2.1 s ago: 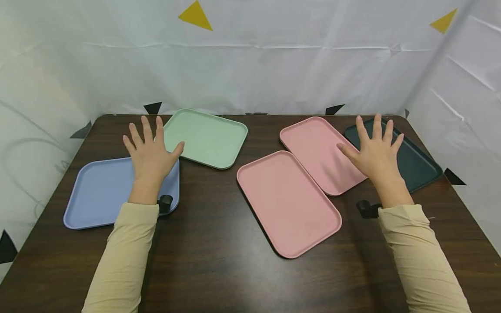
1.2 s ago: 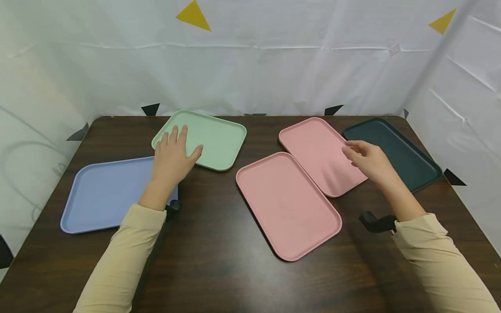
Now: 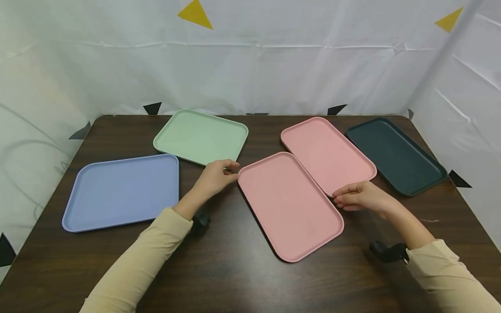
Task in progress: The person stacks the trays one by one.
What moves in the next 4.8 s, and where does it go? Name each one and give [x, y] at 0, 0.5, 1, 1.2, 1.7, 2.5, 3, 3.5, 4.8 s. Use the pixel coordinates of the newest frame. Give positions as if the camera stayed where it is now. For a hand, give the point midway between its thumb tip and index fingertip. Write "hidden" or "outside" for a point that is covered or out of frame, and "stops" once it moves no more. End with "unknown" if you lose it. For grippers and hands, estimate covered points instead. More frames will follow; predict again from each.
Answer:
pink tray: [290, 205] [290, 205] [290, 205] [290, 206] [287, 204] [274, 194] [261, 171] [264, 167] [261, 189]
left hand: [242, 169] [244, 172] [243, 173] [243, 175] [239, 172] [223, 169] [211, 164] [213, 165] [217, 174]
right hand: [334, 197] [331, 205] [329, 206] [329, 206] [328, 202] [318, 188] [315, 176] [312, 169] [310, 172]

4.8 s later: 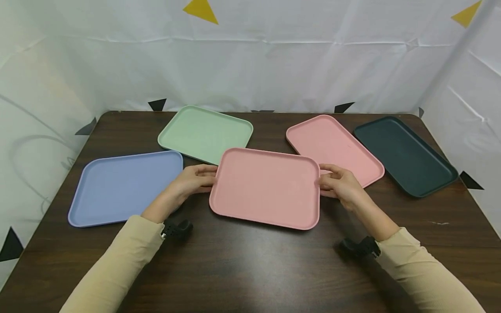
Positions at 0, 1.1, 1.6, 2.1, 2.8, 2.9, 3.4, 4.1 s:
pink tray: [265, 188] [262, 203] stops
left hand: [221, 173] [216, 182] [216, 182] [216, 182] [216, 180] [216, 179] [216, 167] [258, 131]
right hand: [316, 172] [303, 177] [302, 177] [302, 178] [304, 179] [304, 179] [318, 172] [355, 164]

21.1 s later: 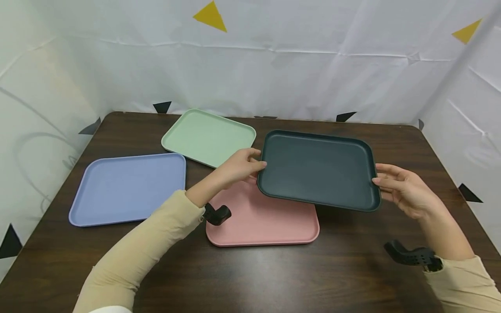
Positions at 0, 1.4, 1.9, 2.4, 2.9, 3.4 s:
dark green tray: hidden [276, 190] [269, 199] [263, 203] stops

